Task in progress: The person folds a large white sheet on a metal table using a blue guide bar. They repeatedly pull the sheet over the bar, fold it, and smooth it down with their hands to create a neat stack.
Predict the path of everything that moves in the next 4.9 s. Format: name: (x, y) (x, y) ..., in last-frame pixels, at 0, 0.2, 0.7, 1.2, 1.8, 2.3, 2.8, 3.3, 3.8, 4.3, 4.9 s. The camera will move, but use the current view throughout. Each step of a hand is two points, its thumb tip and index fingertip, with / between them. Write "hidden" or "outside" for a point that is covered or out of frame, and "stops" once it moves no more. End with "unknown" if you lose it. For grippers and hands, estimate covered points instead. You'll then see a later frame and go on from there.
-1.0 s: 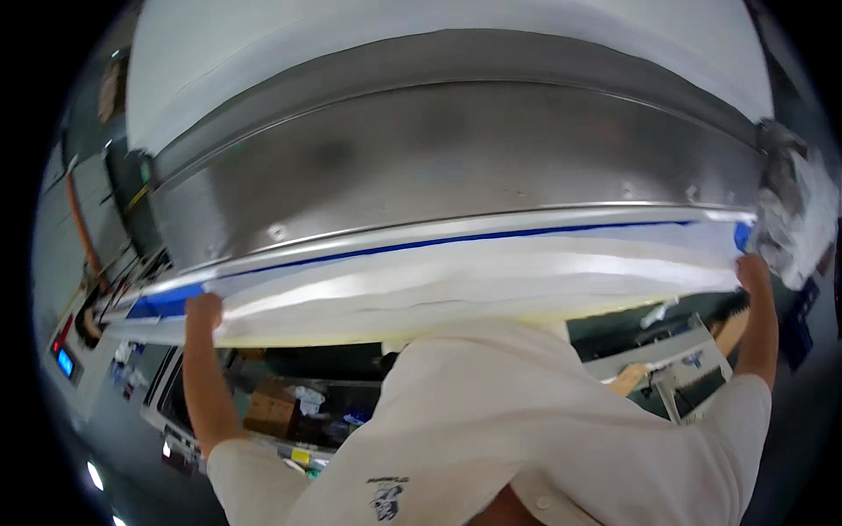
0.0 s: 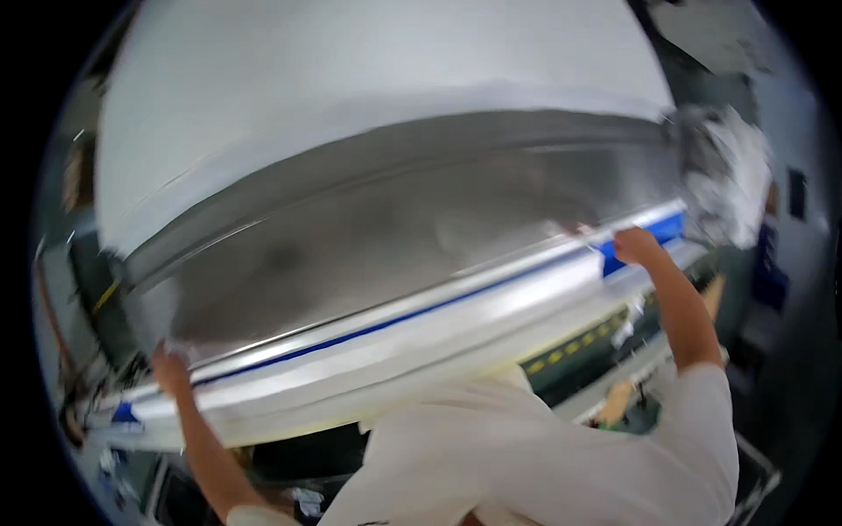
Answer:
folded white pleated sheet: hidden hidden hidden hidden (269, 163) (268, 170) (339, 154) (424, 138) (419, 154) (424, 145) (448, 342)
left hand: (168, 346)/(159, 338) (166, 270)/(150, 263) (173, 248)/(161, 240) (145, 244)/(126, 238) (135, 228)/(121, 218) (137, 234)/(124, 223) (132, 256)/(127, 229) (115, 238)/(117, 242) (111, 242)/(115, 248) (90, 300)/(92, 284) (187, 415)/(190, 415)
right hand: (620, 250)/(621, 249) (497, 190)/(503, 187) (137, 185)/(143, 178) (132, 184)/(137, 181) (132, 181)/(139, 177) (131, 186)/(136, 182) (334, 104)/(362, 111) (611, 77)/(619, 96) (658, 118)/(655, 112) (719, 151)/(713, 139) (685, 255)/(684, 253)

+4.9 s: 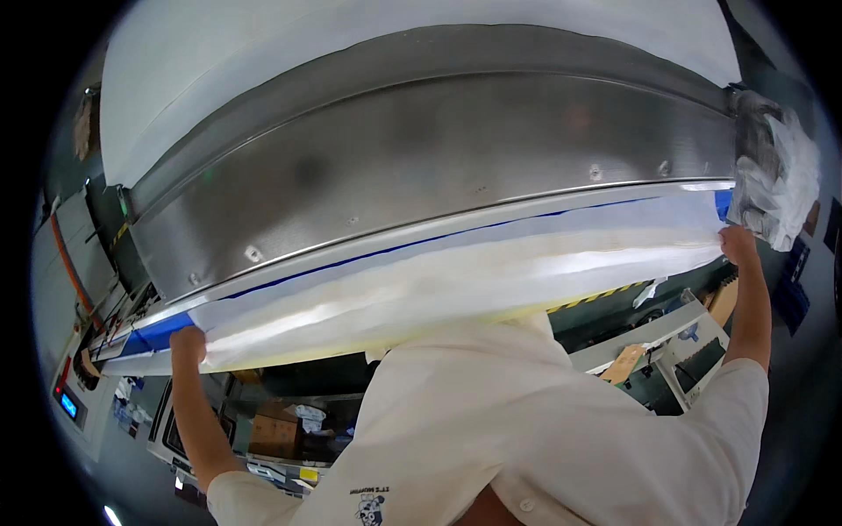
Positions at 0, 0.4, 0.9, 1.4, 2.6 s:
folded white pleated sheet: (467, 276) (441, 278) (461, 259) (315, 301) (315, 301)
left hand: (195, 345)/(198, 344) (185, 347)/(181, 345) (183, 300)/(182, 290) (179, 220)/(164, 215) (152, 182)/(135, 177)
right hand: (727, 241)/(726, 238) (722, 235)/(722, 234) (689, 245)/(685, 230) (596, 138)/(599, 137) (134, 128)/(139, 121)

